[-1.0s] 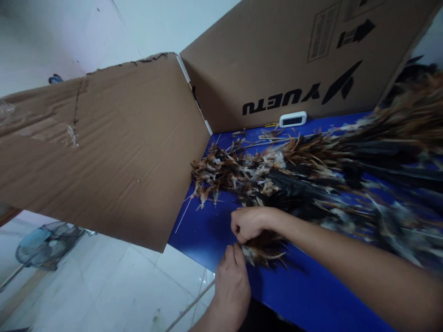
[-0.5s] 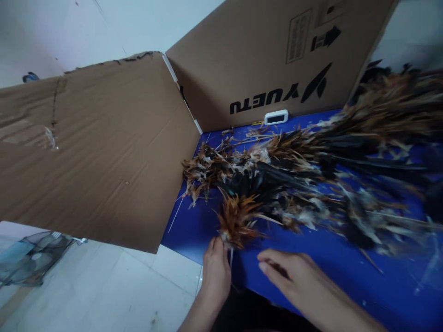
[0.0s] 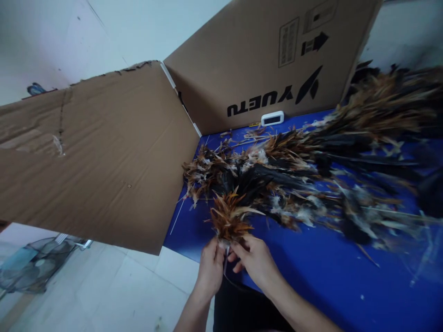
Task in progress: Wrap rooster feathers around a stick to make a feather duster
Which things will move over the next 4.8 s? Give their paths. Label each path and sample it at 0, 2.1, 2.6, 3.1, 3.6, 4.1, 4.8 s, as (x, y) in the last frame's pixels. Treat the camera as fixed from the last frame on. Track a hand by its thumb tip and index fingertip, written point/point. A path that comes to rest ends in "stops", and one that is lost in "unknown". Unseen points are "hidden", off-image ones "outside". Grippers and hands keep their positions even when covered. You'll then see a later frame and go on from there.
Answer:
feather duster on a thin stick: (228, 223) (233, 220) (253, 300) (192, 238) (221, 242) (250, 261) outside
white binding string: (226, 267) (230, 278) (226, 269) (212, 271) (220, 293) (234, 278) (224, 293)
left hand: (223, 240)/(229, 246) (208, 248)/(215, 243) (208, 300)/(210, 295) (175, 264)/(176, 279) (201, 268)/(211, 269) (220, 289)/(224, 279) outside/(219, 315)
right hand: (230, 240)/(228, 242) (252, 299)/(261, 315) (229, 245)/(229, 243) (218, 291)/(223, 296) (225, 318)/outside (238, 273)/(251, 291) (217, 281)/(224, 281)

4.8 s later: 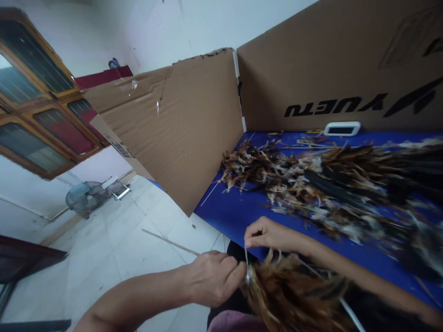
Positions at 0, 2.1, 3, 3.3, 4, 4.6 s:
feather duster on a thin stick: (277, 290) (247, 216) (259, 214) (269, 218) (280, 217) (279, 215)
white binding string: (247, 258) (312, 278) hidden hidden (285, 285) (285, 292)
left hand: (236, 280)/(245, 267) (238, 231)/(240, 240) (243, 237)/(248, 224) (249, 240)/(255, 228) (271, 240)/(270, 244) (257, 231)/(256, 242)
right hand: (247, 246)/(250, 250) (240, 234)/(241, 242) (253, 231)/(246, 236) (256, 229)/(250, 224) (269, 232)/(265, 248) (266, 232)/(259, 230)

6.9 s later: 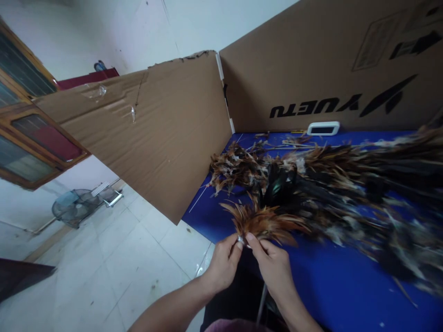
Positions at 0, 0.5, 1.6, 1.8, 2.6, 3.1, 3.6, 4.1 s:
feather duster on a thin stick: (258, 224) (254, 223) (246, 220) (240, 221) (188, 232) (188, 229) (193, 220) (212, 216)
white binding string: (262, 302) (264, 301) (240, 250) (234, 250) (200, 264) (203, 261) (205, 250) (225, 250)
small pale feather tuft: hidden hidden hidden hidden hidden hidden (218, 180) (239, 184)
left hand: (242, 241)/(246, 250) (240, 241)/(241, 252) (238, 240)/(233, 251) (231, 237)/(226, 248) (183, 250)/(185, 254) (180, 247)/(184, 252) (187, 239)/(186, 249) (207, 233)/(206, 243)
right hand: (248, 236)/(249, 251) (255, 230)/(257, 261) (242, 253)/(241, 262) (239, 255)/(234, 260) (237, 181)/(229, 182) (230, 180)/(228, 181) (219, 178)/(220, 181) (246, 189)/(243, 187)

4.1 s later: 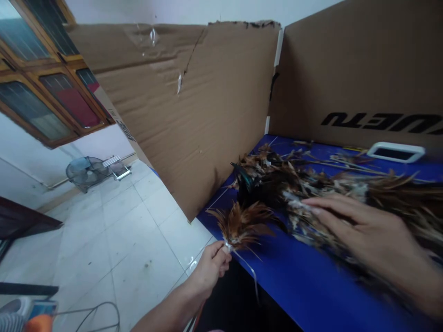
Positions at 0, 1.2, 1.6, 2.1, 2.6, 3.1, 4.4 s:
feather duster on a thin stick: (239, 225) (271, 237) (266, 235) (231, 213) (219, 205) (239, 209) (265, 224)
white binding string: (252, 271) (281, 303) (274, 289) (251, 261) (242, 251) (259, 259) (282, 299)
small pale feather tuft: (296, 202) (258, 256) (253, 251) hidden hidden hidden hidden
small pale feather tuft: hidden hidden hidden hidden hidden (312, 199) (251, 244)
left hand: (231, 244)/(227, 254) (261, 265)/(259, 270) (254, 258)/(250, 269) (224, 238)/(219, 251) (213, 232)/(210, 245) (234, 232)/(227, 242) (254, 247)/(253, 258)
right hand: (311, 213)/(300, 207) (265, 263)/(261, 272) (264, 249)/(260, 250) (294, 214)/(285, 213) (264, 202)/(262, 209) (311, 205)/(305, 197) (260, 251)/(255, 251)

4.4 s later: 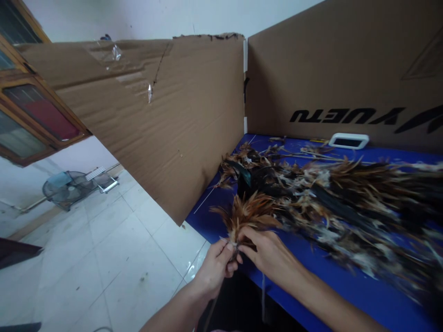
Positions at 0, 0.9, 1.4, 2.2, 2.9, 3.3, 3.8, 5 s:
feather duster on a thin stick: (245, 218) (200, 204) (198, 192) (192, 198) (214, 196) (226, 201) (233, 205) (261, 215)
white binding string: (263, 286) (222, 248) (221, 234) (213, 237) (232, 237) (242, 245) (248, 252) (266, 283)
slender pale feather: hidden hidden hidden hidden (258, 177) (279, 184) (279, 213) hidden
left hand: (236, 241)/(237, 252) (198, 229)/(195, 240) (196, 217)/(191, 228) (189, 223)/(187, 234) (210, 217)/(207, 226) (222, 221)/(217, 231) (228, 226)/(223, 234) (247, 243)/(247, 253)
right hand: (243, 244)/(239, 245) (258, 186)/(251, 185) (246, 256)/(246, 260) unknown

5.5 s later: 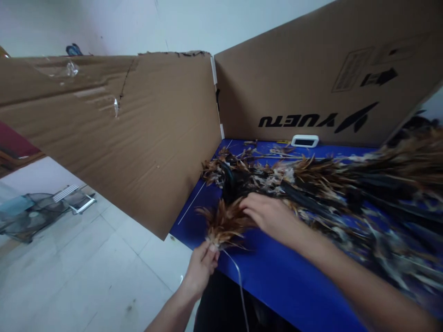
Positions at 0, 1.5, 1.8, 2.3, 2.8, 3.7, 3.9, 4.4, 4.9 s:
feather duster on a thin stick: (224, 225) (217, 212) (226, 218) (248, 250) (252, 256) (251, 261) (245, 259) (204, 243) (197, 225)
white binding string: (239, 275) (238, 264) (239, 270) (239, 283) (241, 288) (246, 291) (245, 289) (227, 277) (210, 266)
small feather with pink quill: hidden (238, 244) (239, 240) (224, 237) (228, 238) hidden hidden hidden hidden
small brown feather: hidden hidden hidden hidden hidden hidden hidden (216, 168) (226, 176)
left hand: (219, 243)/(218, 255) (211, 236)/(205, 245) (215, 238)/(215, 251) (223, 260)/(230, 243) (225, 269)/(231, 240) (231, 266)/(234, 248) (226, 264)/(232, 253) (189, 260)/(192, 270) (187, 243)/(188, 258)
right hand: (248, 210)/(242, 212) (242, 241)/(235, 248) (244, 238)/(236, 242) (226, 230)/(227, 238) (234, 233)/(234, 241) (234, 250)/(238, 259) (231, 238)/(234, 246) (219, 176)/(217, 175) (229, 177)/(229, 179)

